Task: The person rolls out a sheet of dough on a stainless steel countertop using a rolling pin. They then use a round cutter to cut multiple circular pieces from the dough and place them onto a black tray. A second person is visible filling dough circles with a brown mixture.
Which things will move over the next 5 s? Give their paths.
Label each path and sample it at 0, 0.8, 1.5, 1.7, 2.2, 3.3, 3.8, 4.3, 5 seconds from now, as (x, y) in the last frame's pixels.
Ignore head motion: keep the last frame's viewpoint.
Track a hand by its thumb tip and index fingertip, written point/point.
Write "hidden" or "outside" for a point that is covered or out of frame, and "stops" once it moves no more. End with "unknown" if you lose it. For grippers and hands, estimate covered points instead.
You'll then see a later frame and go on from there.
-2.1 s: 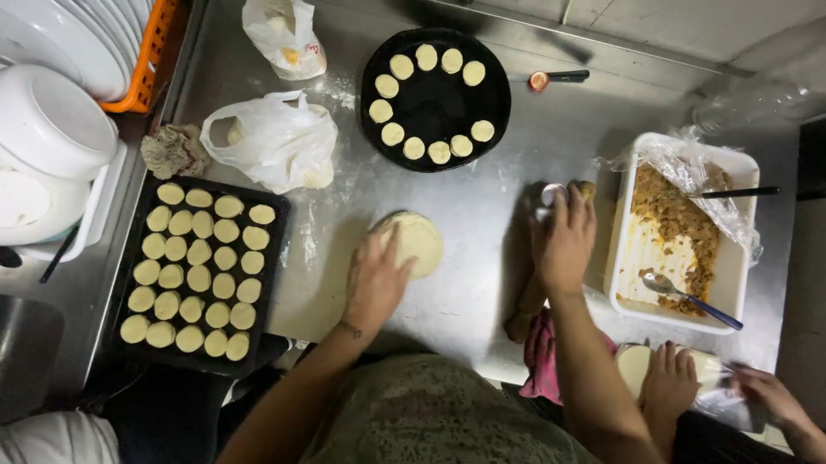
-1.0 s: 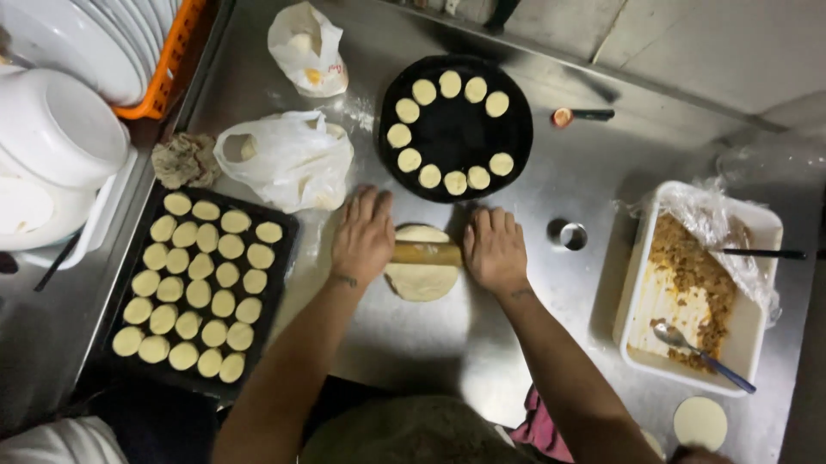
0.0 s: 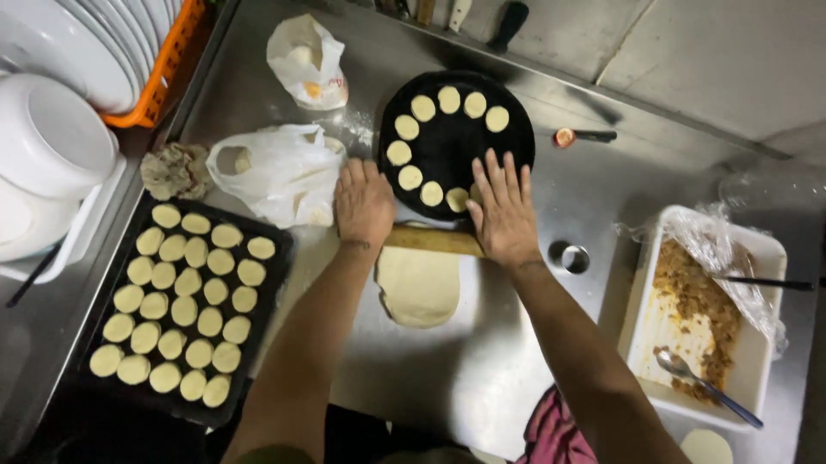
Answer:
wooden rolling pin: (432, 240) (430, 242) (429, 313) (430, 354) (504, 370) (427, 340) (436, 269) (422, 302) (425, 297)
sheet of dough: (419, 277) (419, 277) (419, 277) (419, 277) (422, 279) (421, 298) stops
left hand: (385, 178)/(372, 170) (387, 194)/(374, 182) (394, 277)/(384, 249) (395, 353)/(378, 319) (416, 274)/(392, 267) (389, 347)/(388, 320) (397, 210)/(388, 201) (380, 281)/(379, 261) (388, 274)/(381, 253)
right hand: (467, 203)/(474, 161) (468, 212)/(474, 172) (463, 298)/(460, 269) (456, 365)/(461, 338) (556, 383)/(545, 360) (464, 372)/(466, 339) (483, 239)/(501, 204) (450, 316)/(469, 279) (457, 309)/(476, 281)

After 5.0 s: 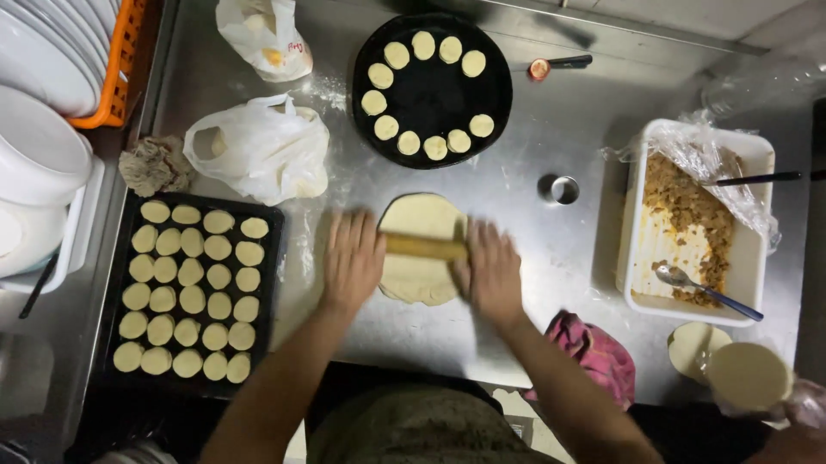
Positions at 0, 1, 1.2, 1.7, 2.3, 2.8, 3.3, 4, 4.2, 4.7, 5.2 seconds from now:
wooden rolling pin: (422, 247) (414, 317) (413, 272) (411, 298) (409, 215) (432, 190) (432, 263) (444, 336) (495, 304) (538, 316) (548, 313)
sheet of dough: (422, 249) (422, 249) (422, 249) (422, 249) (422, 249) (422, 249) (422, 249) (422, 249) (420, 259) (424, 255) (451, 180)
left hand: (382, 232)/(372, 212) (371, 327)/(364, 295) (368, 230)/(363, 206) (370, 299)/(362, 269) (361, 185)/(352, 164) (374, 139)/(362, 138) (386, 251)/(374, 246) (359, 312)/(354, 290) (386, 256)/(375, 282) (410, 243)/(403, 244) (464, 225)/(467, 204)
right hand: (455, 254)/(469, 223) (456, 348)/(464, 309) (454, 254)/(455, 219) (454, 301)/(448, 266) (446, 188)/(448, 148) (476, 148)/(491, 107) (483, 252)/(493, 239) (494, 347)/(488, 321) (521, 366)/(535, 338) (545, 382)/(555, 360) (551, 376)/(557, 361)

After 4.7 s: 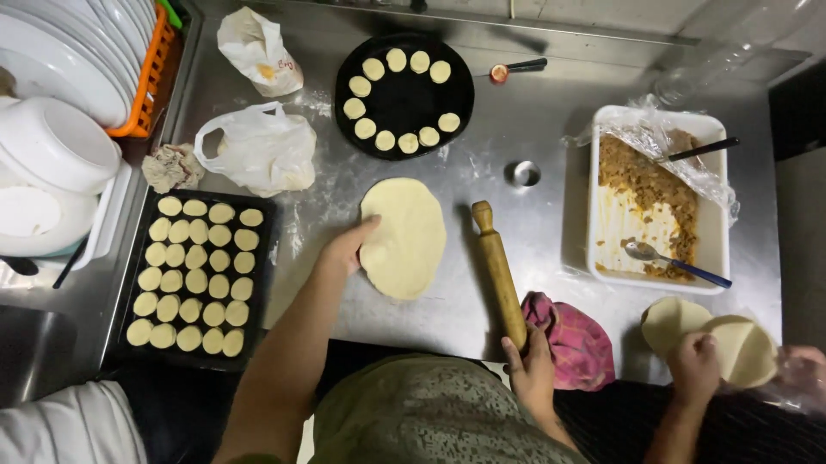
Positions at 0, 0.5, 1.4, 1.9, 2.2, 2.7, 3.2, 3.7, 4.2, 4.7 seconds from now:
wooden rolling pin: (501, 281) (509, 275) (307, 144) (307, 72) (307, 83) (317, 138) (326, 229) (355, 211) (348, 238) (269, 117)
sheet of dough: (403, 238) (410, 157) (404, 240) stops
left hand: (381, 217)/(379, 224) (409, 181)/(414, 166) (364, 228)/(357, 200) (354, 196)/(343, 181) (358, 206)/(347, 187) (342, 255)/(329, 224) (352, 304)/(343, 274) (389, 205)/(375, 180) (369, 296)/(365, 267) (339, 155)/(327, 153)
right hand: (507, 339)/(520, 323) (511, 332)/(521, 323) (439, 244)/(443, 212) (442, 208)/(440, 178) (432, 227)/(440, 193) (421, 281)/(428, 239) (438, 310)/(425, 277) (463, 257)/(454, 232) (457, 300)/(451, 270) (413, 165)/(424, 139)

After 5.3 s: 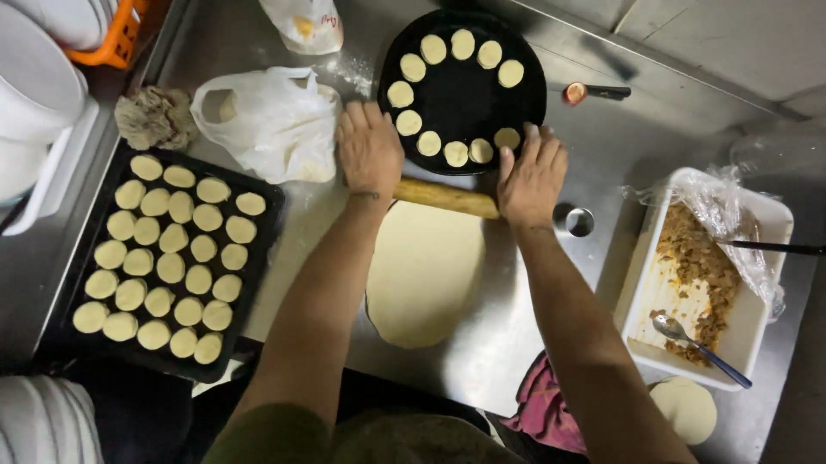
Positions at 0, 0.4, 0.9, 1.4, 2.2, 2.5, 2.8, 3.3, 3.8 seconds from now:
wooden rolling pin: (445, 197) (444, 247) (518, 297) (513, 415) (590, 416) outside outside outside (554, 339)
left hand: (390, 114)/(376, 114) (385, 255)/(372, 217) (405, 248)/(387, 214) (404, 278)/(396, 244) (386, 249)/(377, 249) (394, 261)/(379, 253) (402, 263)/(394, 257) (394, 280)/(384, 265) (421, 374)/(416, 371)
right hand: (501, 149)/(531, 124) (465, 283)/(485, 246) (481, 270)/(505, 234) (486, 290)/(493, 252) (515, 332)/(549, 300) (438, 222)/(449, 180) (442, 218)/(448, 187) (497, 222)/(491, 211) (507, 291)/(517, 263)

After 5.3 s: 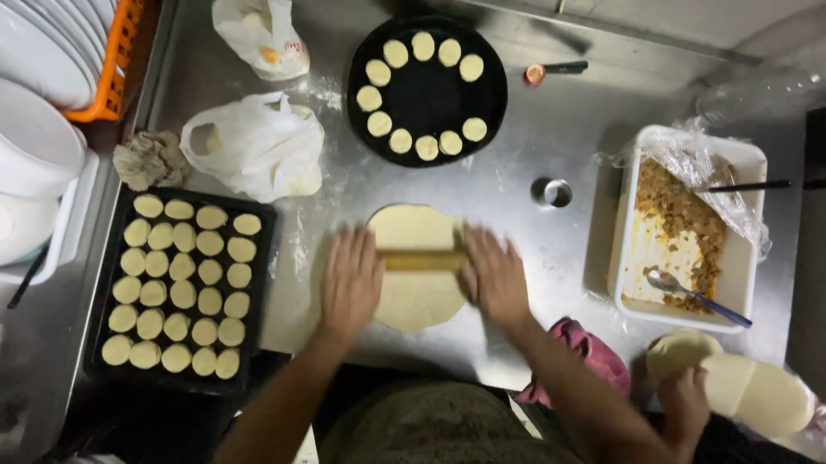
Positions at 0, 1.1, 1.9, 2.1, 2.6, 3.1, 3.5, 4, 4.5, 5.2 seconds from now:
wooden rolling pin: (421, 260) (446, 339) (433, 315) (431, 340) (396, 306) (397, 257) (350, 281) (462, 251) (462, 253) (448, 212)
left hand: (385, 261)/(373, 233) (416, 324)/(411, 298) (427, 260)/(413, 234) (421, 349)/(424, 316) (403, 276)/(396, 248) (462, 252)/(450, 229) (348, 316)/(349, 285) (483, 230)/(484, 200) (472, 251)/(471, 223) (452, 210)/(449, 181)
right hand: (459, 264)/(463, 231) (498, 334)/(498, 305) (479, 318)/(476, 288) (485, 348)/(474, 318) (432, 323)/(436, 291) (445, 308)/(443, 274) (385, 337)/(384, 287) (497, 305)/(499, 265) (495, 292)/(504, 262) (489, 250)/(488, 218)

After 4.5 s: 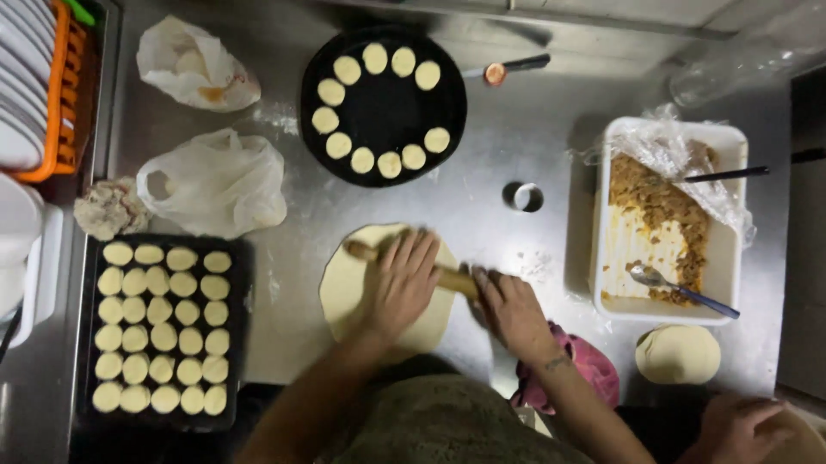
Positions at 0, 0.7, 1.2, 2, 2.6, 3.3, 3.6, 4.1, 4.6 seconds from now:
wooden rolling pin: (429, 273) (414, 231) (398, 248) (449, 225) stops
round metal cutter: (527, 197) (527, 197) (527, 197) (527, 197) (402, 251) (375, 250) (356, 252) hidden hidden
left hand: (439, 270)/(435, 242) (414, 231)/(407, 202) (366, 248)/(349, 229) (361, 303)/(352, 271) (316, 300)/(306, 271) (315, 302)/(299, 275) stops
right hand: (470, 305)/(477, 273) (463, 260)/(459, 229) (446, 267)/(431, 237) (514, 239)/(524, 208) (399, 269)/(405, 236) (378, 269)/(371, 235) (360, 272)/(346, 237) (307, 283)/(289, 239) (321, 276)/(298, 242)

